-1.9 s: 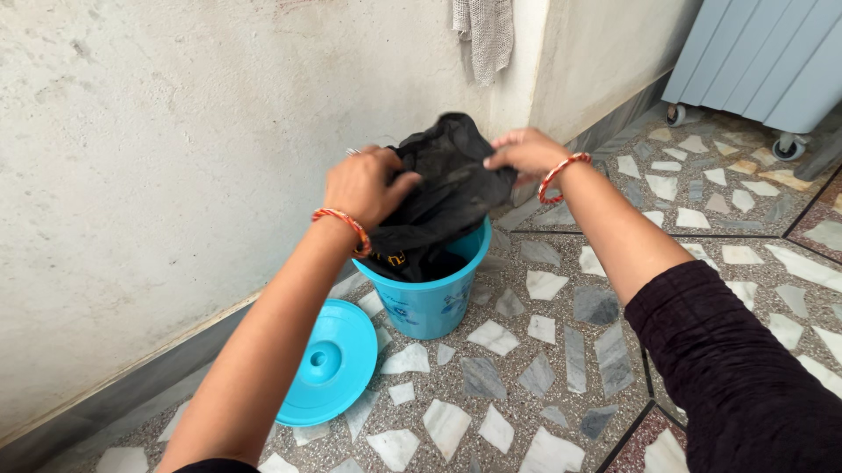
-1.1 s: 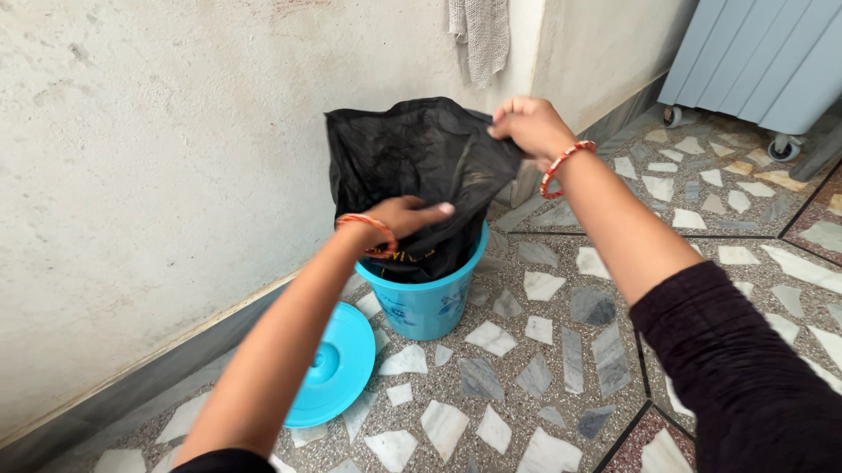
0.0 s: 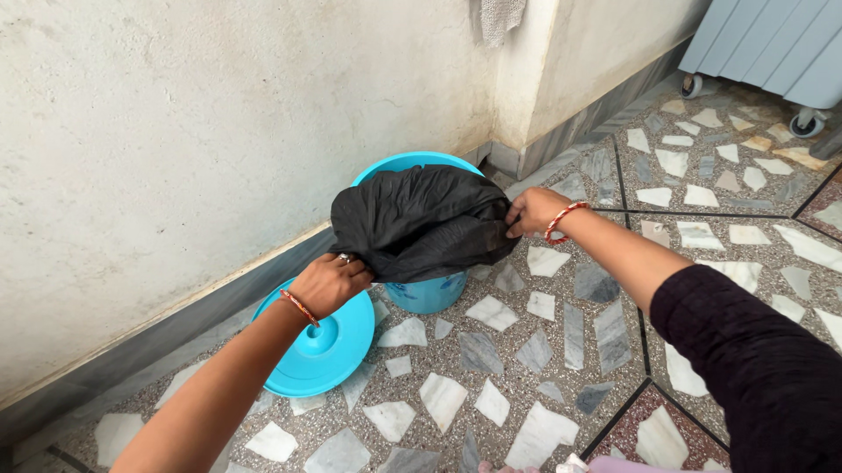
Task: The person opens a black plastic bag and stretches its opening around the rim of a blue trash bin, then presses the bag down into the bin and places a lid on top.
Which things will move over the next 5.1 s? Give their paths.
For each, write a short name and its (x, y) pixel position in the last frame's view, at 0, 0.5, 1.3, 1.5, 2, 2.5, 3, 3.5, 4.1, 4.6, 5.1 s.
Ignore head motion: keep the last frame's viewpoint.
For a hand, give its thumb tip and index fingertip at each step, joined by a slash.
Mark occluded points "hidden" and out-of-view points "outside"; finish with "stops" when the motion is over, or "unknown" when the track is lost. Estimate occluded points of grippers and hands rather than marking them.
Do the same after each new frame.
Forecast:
black plastic bag: (424, 223) (426, 227) (425, 225) (429, 224) (428, 205) (428, 209) (426, 228) (425, 231) (425, 235) (422, 226) (432, 257)
left hand: (363, 286)/(365, 277) (347, 285)/(351, 269) (352, 198)/(346, 202) (360, 191)/(353, 190) (329, 210)/(343, 177) (351, 192)/(344, 197) (349, 205)/(355, 209) (341, 216)/(351, 217) (352, 236)/(356, 238) (367, 212)/(360, 210) (386, 206)/(395, 183)
right hand: (512, 238)/(511, 224) (532, 249)/(525, 240) (493, 202)/(503, 185) (477, 217)/(483, 193) (492, 158)/(465, 131) (468, 148)/(460, 139) (477, 174)/(461, 168) (471, 184)/(457, 179) (481, 194)/(475, 197) (471, 196)/(476, 157) (476, 246)/(458, 236)

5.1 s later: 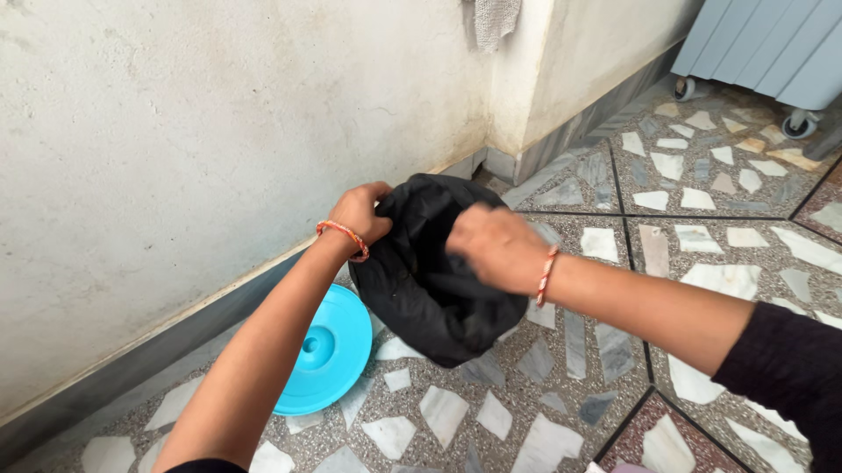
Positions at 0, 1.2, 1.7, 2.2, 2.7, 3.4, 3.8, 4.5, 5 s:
black plastic bag: (432, 272) (445, 295) (445, 303) (448, 292) (447, 310) (449, 313) (449, 309) (433, 289) (421, 280)
left hand: (383, 221)/(392, 197) (402, 241)/(423, 218) (401, 243)/(416, 215) (403, 241)/(421, 215) (405, 251)/(422, 230) (407, 251)/(423, 230) (404, 256)/(419, 232) (392, 236)/(395, 204) (377, 220)/(375, 189)
right hand: (477, 262)/(458, 251) (441, 341)/(432, 331) (467, 314)/(451, 303) (459, 327)/(455, 322) (444, 301)/(446, 300) (445, 309)/(445, 306) (450, 317)/(448, 314) (448, 255)/(445, 246) (464, 193)/(469, 200)

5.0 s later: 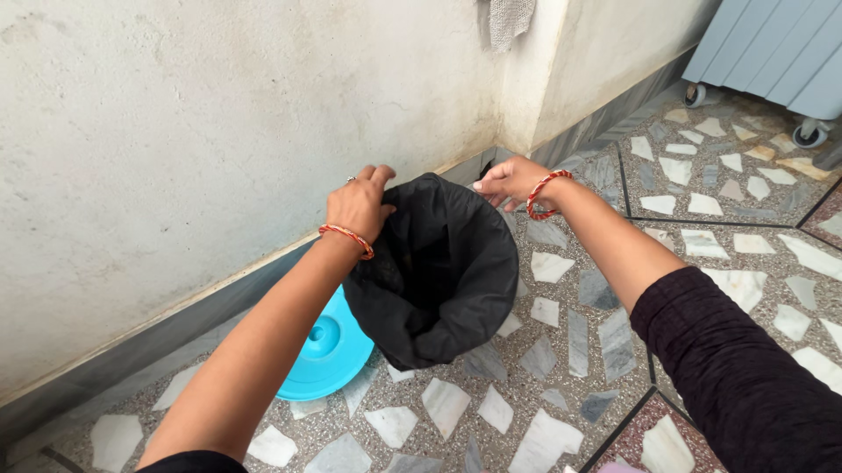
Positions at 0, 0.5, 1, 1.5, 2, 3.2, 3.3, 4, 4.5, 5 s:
black plastic bag: (430, 271) (429, 272) (436, 266) (419, 238) (448, 231) (441, 232) (441, 232) (444, 237) (438, 231) (443, 228)
blue trash bin: hidden hidden hidden (400, 313) (441, 311) (456, 319) stops
left hand: (388, 210)/(388, 179) (390, 202)/(389, 187) (388, 196)/(385, 182) (347, 200)/(336, 192) (378, 206)/(364, 227) (417, 319)/(428, 310) (416, 317)/(426, 309) (428, 284)/(417, 273) (417, 274)/(407, 268) (418, 273)/(402, 259)
right hand: (475, 186)/(479, 194) (493, 201)/(494, 205) (511, 182)/(515, 187) (495, 213)/(499, 218) (529, 188)/(532, 184) (522, 187)/(522, 190) (526, 191)/(527, 193) (529, 222)/(536, 235) (491, 186)/(503, 187) (491, 203)/(492, 202)

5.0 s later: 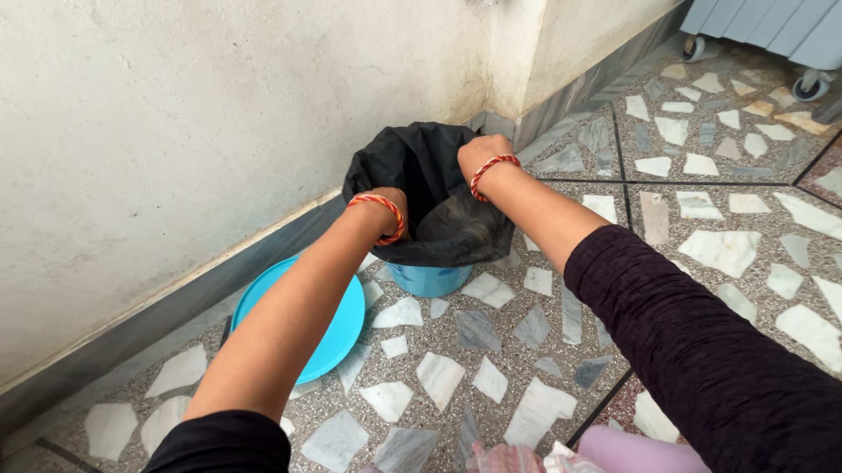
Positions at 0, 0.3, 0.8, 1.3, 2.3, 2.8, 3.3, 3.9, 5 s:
black plastic bag: (429, 194) (440, 198) (427, 188) (429, 190) (425, 191) (430, 214) (449, 211) (433, 218) (443, 238)
left hand: (404, 241)/(387, 228) (408, 217)/(395, 208) (345, 189)/(342, 199) (356, 220)/(352, 233) (360, 229)/(341, 239) (353, 184)/(344, 170) (369, 193)/(354, 184) (353, 197)/(340, 187) (371, 186)/(373, 182)
right hand: (478, 167)/(479, 166) (485, 166)/(502, 164) (506, 200)/(504, 202) (520, 208)/(522, 203) (493, 179)/(502, 180) (497, 171)/(498, 160) (537, 143)/(537, 133) (498, 157)/(496, 153) (468, 146)/(466, 147)

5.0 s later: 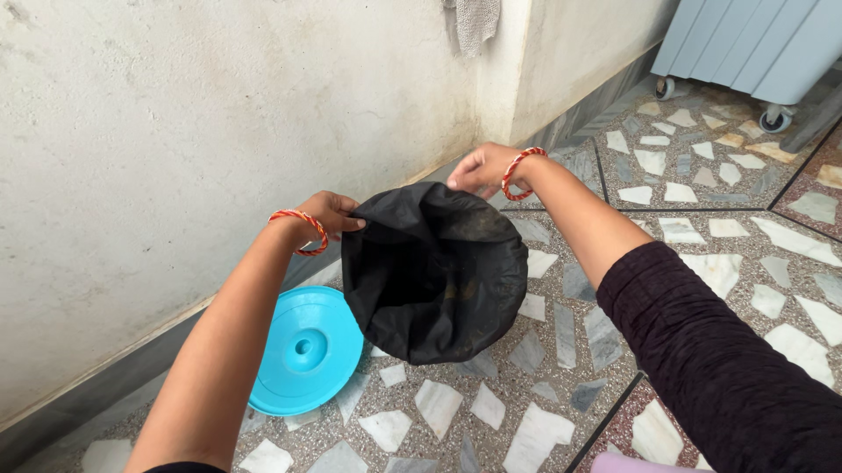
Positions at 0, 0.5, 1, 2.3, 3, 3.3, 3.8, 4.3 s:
black plastic bag: (434, 272) (434, 279) (410, 235) (399, 242) (401, 227) (404, 212) stops
blue trash bin: hidden hidden (402, 317) hidden (422, 306) (413, 294) stops
left hand: (364, 226)/(366, 222) (366, 226)/(372, 223) (336, 206)/(340, 212) (309, 231)/(325, 245) (337, 211)/(319, 206) (355, 224)/(312, 207) (367, 232)/(354, 240) (351, 228)/(351, 242)
right hand: (454, 186)/(452, 186) (457, 201)/(453, 204) (484, 208)/(486, 213) (470, 262)/(480, 256) (473, 200)/(476, 201) (475, 208)/(477, 211) (453, 227)/(457, 235) (472, 227)/(477, 215)

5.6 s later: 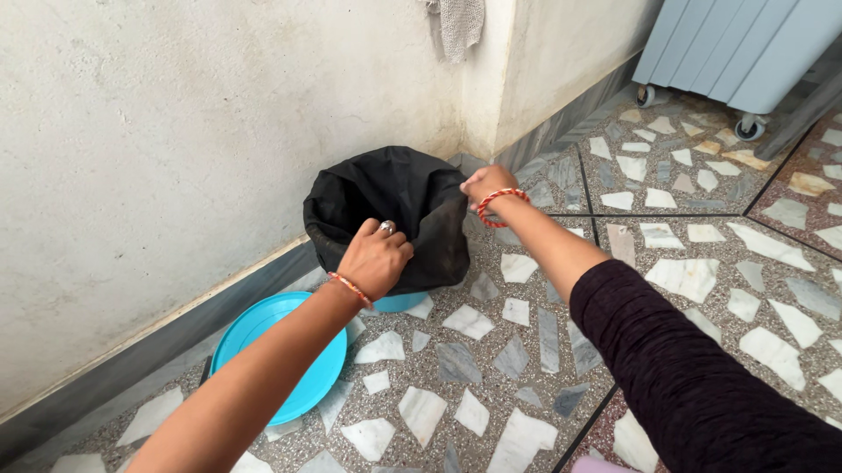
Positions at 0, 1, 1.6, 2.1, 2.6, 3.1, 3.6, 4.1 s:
black plastic bag: (388, 215) (384, 229) (385, 230) (418, 248) (448, 271) (442, 282) (453, 278) (458, 269)
left hand: (402, 257)/(401, 258) (304, 245)/(298, 218) (309, 231)/(306, 238) (348, 221)/(346, 209) (385, 223)/(389, 206) (378, 230)/(384, 212) (387, 229)/(390, 211) (388, 228)/(386, 209)
right hand: (462, 188)/(468, 192) (448, 188)/(456, 178) (465, 192)/(460, 185) (434, 246)/(426, 249) (456, 298)/(459, 292) (432, 270)/(418, 251) (436, 274)/(424, 246) (439, 298)/(425, 288)

